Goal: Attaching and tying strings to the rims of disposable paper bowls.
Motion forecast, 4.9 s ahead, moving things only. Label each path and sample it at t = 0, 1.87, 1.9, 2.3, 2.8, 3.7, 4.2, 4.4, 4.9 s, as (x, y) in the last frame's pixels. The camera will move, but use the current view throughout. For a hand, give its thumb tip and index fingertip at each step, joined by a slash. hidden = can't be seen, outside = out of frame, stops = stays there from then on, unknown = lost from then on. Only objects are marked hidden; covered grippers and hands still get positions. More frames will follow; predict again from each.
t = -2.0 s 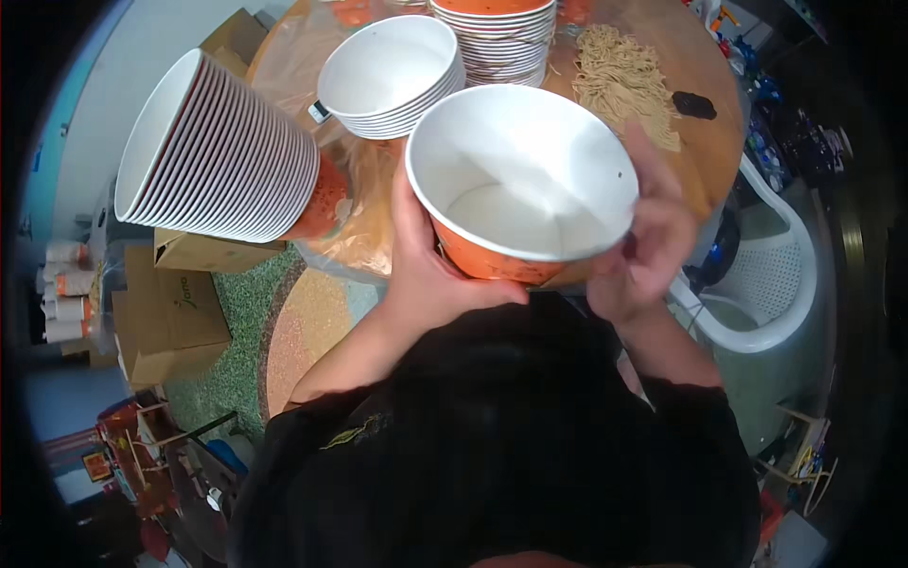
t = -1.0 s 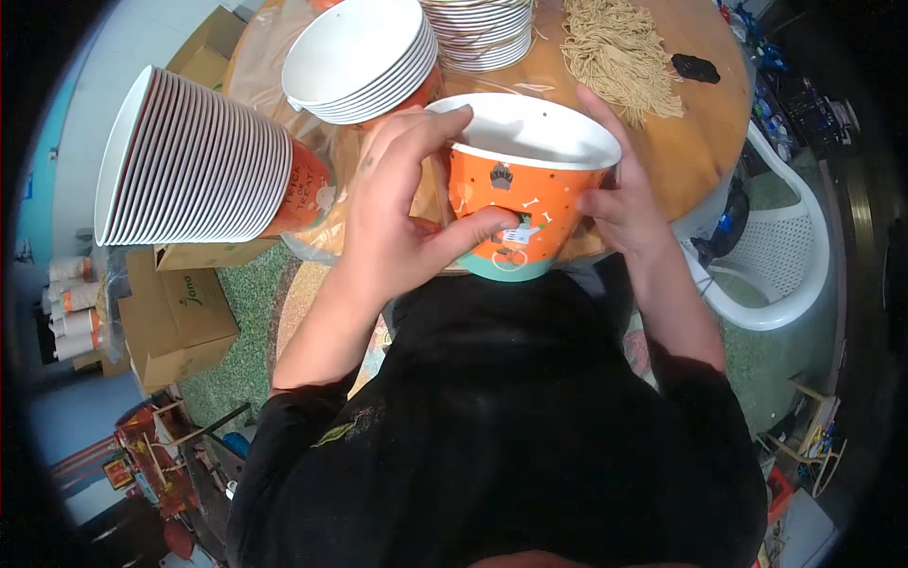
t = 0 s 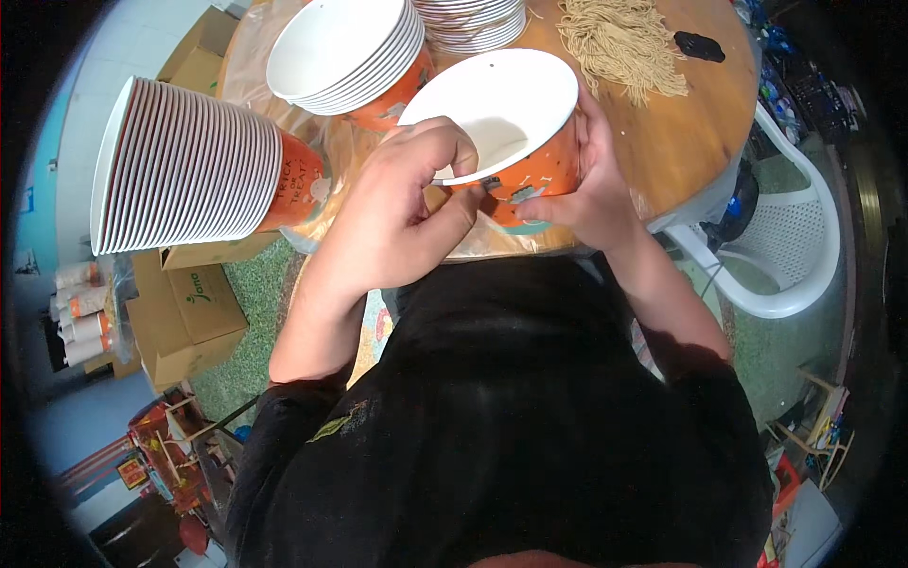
orange paper bowl with white interior: (504, 135) (496, 93) (496, 93) (496, 93) (496, 93) (496, 93) (496, 93) (505, 80) (512, 77)
piece of tan string: hidden hidden hidden (603, 133) (579, 162) (563, 212) (576, 172) stops
right hand: (519, 214)/(569, 81) (633, 88)/(635, 91) (632, 91)/(635, 95) (610, 142)/(594, 132) (577, 185)/(565, 181) (545, 226)/(554, 213) (541, 178)/(557, 172) (541, 170)/(555, 167) (541, 166)/(556, 165)

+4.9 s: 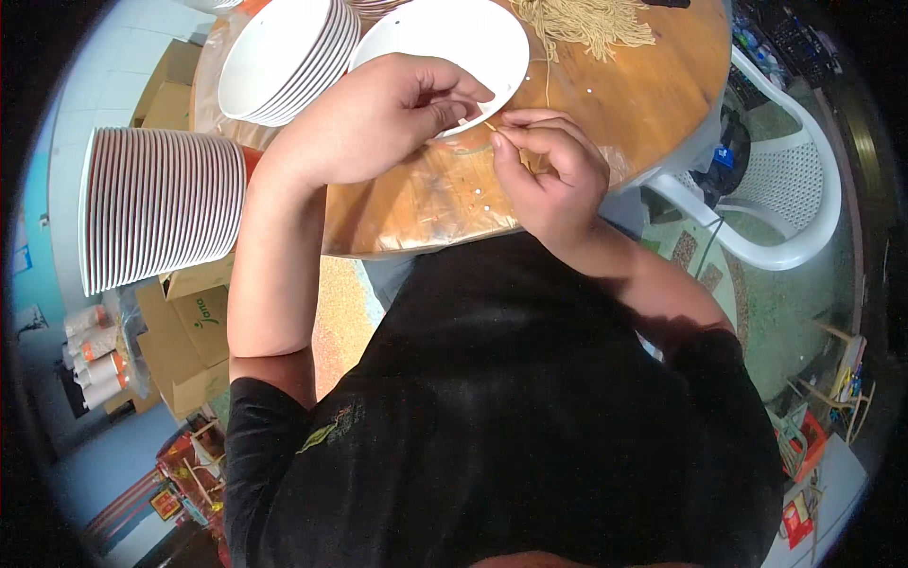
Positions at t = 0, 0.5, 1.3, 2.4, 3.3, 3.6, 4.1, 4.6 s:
orange paper bowl with white interior: (451, 51) (453, 51) (445, 45) (455, 52) (457, 38) (463, 42) (474, 42) (473, 40)
piece of tan string: (539, 131) (538, 122) (536, 105) (538, 82) (516, 88) (511, 96) (524, 92) (518, 85)
left hand: (462, 106)/(478, 99) (467, 111)/(467, 111) (481, 107)/(478, 106) (494, 111)/(493, 98) (492, 97)/(493, 72) (506, 101)/(501, 79) (494, 102)/(497, 96) (502, 98)/(498, 92)
right hand: (500, 136)/(514, 132) (488, 138)/(498, 124) (495, 127)/(501, 118) (531, 86)/(532, 77) (534, 68)/(536, 59) (518, 77)/(512, 67) (534, 114)/(545, 105) (517, 113)/(524, 99)

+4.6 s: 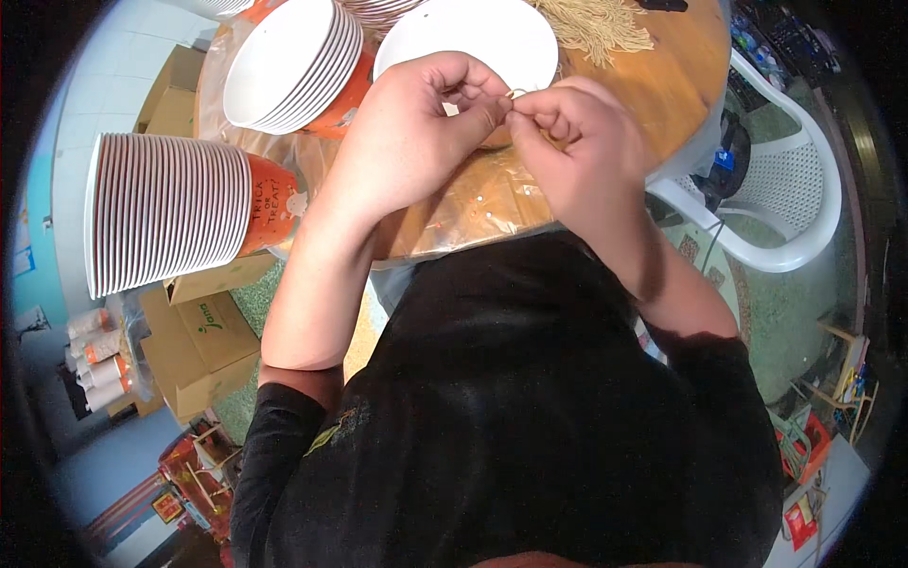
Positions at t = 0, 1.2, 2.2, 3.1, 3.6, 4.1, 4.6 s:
orange paper bowl with white interior: (472, 50) (456, 57) (463, 53) (465, 46) (458, 44) (459, 44) (448, 43)
piece of tan string: (518, 94) (524, 84) (538, 65) (532, 83) (523, 89) (521, 88) (515, 86)
left hand: (502, 106)/(498, 100) (490, 115)/(486, 109) (509, 86)/(500, 71) (510, 81)/(514, 66) (515, 91)/(519, 70) (508, 96)/(521, 68) (502, 89)/(507, 74)
right hand: (517, 121)/(524, 108) (544, 76)/(535, 67) (547, 112)/(537, 105) (526, 98)/(522, 99) (534, 93)/(533, 88) (536, 91)/(533, 86) (528, 92)/(528, 86)

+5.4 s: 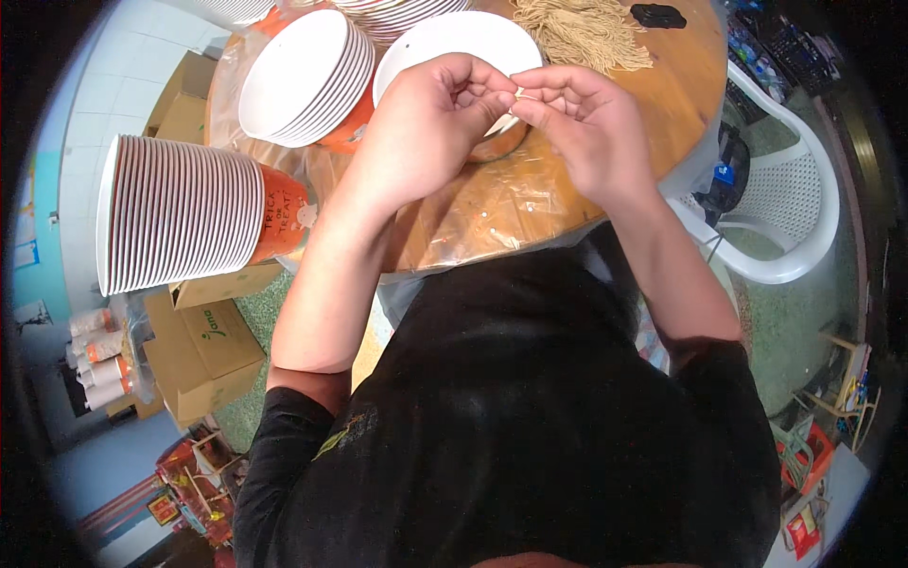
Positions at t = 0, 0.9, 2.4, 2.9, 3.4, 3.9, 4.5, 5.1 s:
piece of tan string: (521, 94) (512, 112) (512, 110) (517, 109) (548, 115) (542, 117) (547, 119) (537, 150)
left hand: (504, 98)/(506, 94) (494, 104)/(498, 86) (507, 103)/(506, 98) (503, 103)/(506, 92) (503, 100)/(504, 89) (494, 106)/(497, 90) (496, 95)/(506, 75) (492, 104)/(501, 86)
right hand: (521, 96)/(512, 82) (526, 108)/(510, 103) (518, 106)/(511, 103) (526, 108)/(519, 107) (527, 116)/(529, 107) (522, 118)/(534, 115) (533, 122)/(542, 114) (546, 155)/(549, 160)

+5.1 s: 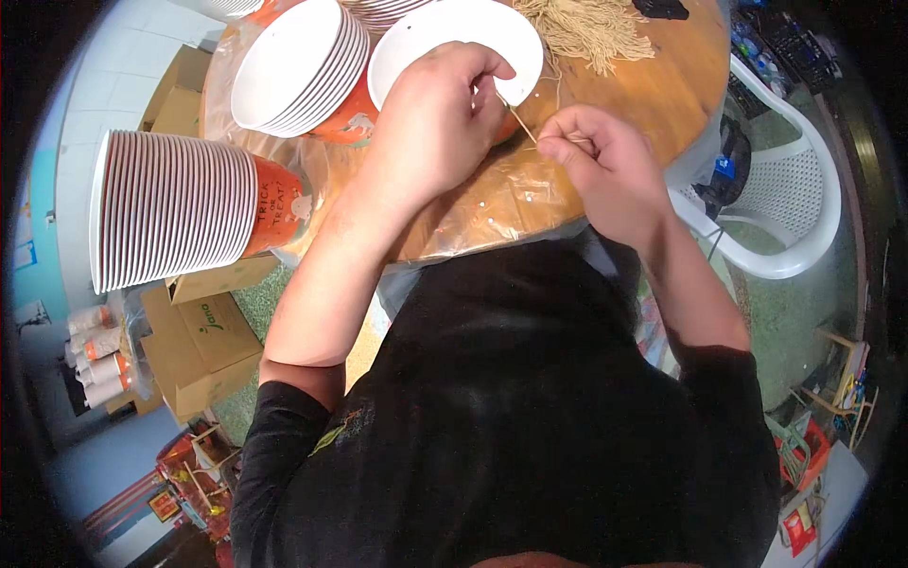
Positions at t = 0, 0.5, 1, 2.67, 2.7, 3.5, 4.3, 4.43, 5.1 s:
orange paper bowl with white interior: (458, 50) (455, 54) (484, 73) (469, 102) (464, 100) (439, 84) (439, 84) (439, 84) (447, 72)
piece of tan string: (536, 139) (545, 148) (539, 177) (517, 83) (517, 83) (484, 105) (450, 104) (419, 109) (499, 88)
left hand: (490, 93)/(500, 74) (509, 139)/(501, 127) (482, 164)/(481, 148) (499, 208)/(491, 168) (492, 201)/(485, 168) (508, 184)/(515, 159) (479, 206)/(477, 186) (484, 173)/(475, 150) (489, 119)/(495, 114)
right hand: (545, 145)/(548, 150) (543, 168)/(556, 174) (573, 201)/(581, 200) (653, 53)/(621, 61) (653, 54)/(622, 62) (573, 112)/(541, 132) (497, 204)/(484, 173) (532, 155)/(524, 143) (517, 145)/(525, 142)

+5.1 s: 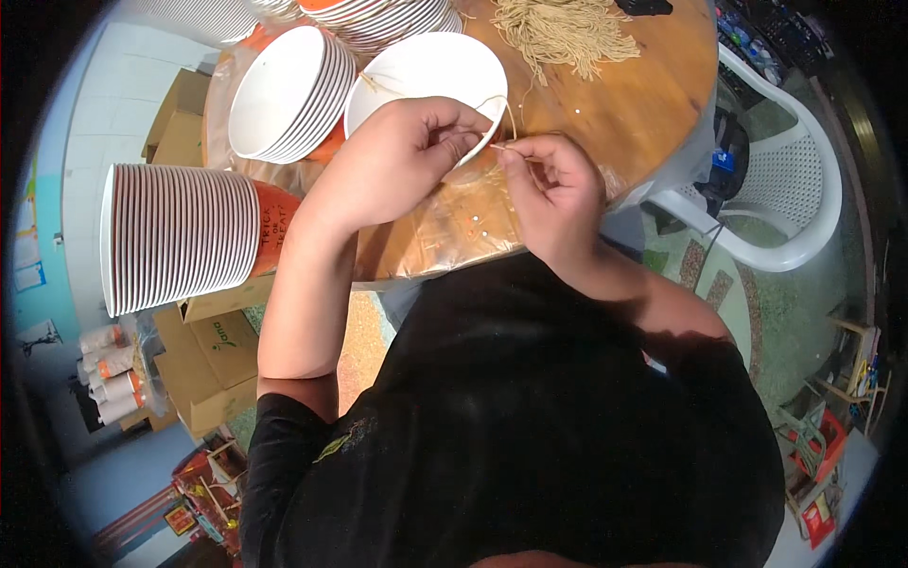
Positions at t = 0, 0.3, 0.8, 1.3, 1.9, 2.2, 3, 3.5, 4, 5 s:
piece of tan string: (482, 102) (481, 105) (480, 102) (478, 106) (413, 111) (412, 109) (418, 100) (422, 101) (388, 117) (474, 138)
left hand: (472, 135)/(480, 129) (471, 140)/(481, 133) (474, 138)/(482, 132) (474, 138)/(476, 137) (474, 131)/(469, 122) (471, 123)/(463, 119) (485, 147)/(483, 130) (485, 160)/(477, 135) (481, 140)/(484, 149) (472, 125)/(474, 106)
right hand: (504, 157)/(511, 154) (500, 156)/(507, 155) (494, 156)/(500, 151) (508, 138)/(513, 129) (501, 124)/(500, 120) (490, 136)/(496, 115) (500, 129)/(518, 124) (506, 146)/(525, 132) (509, 144)/(513, 143) (517, 169)/(522, 163)

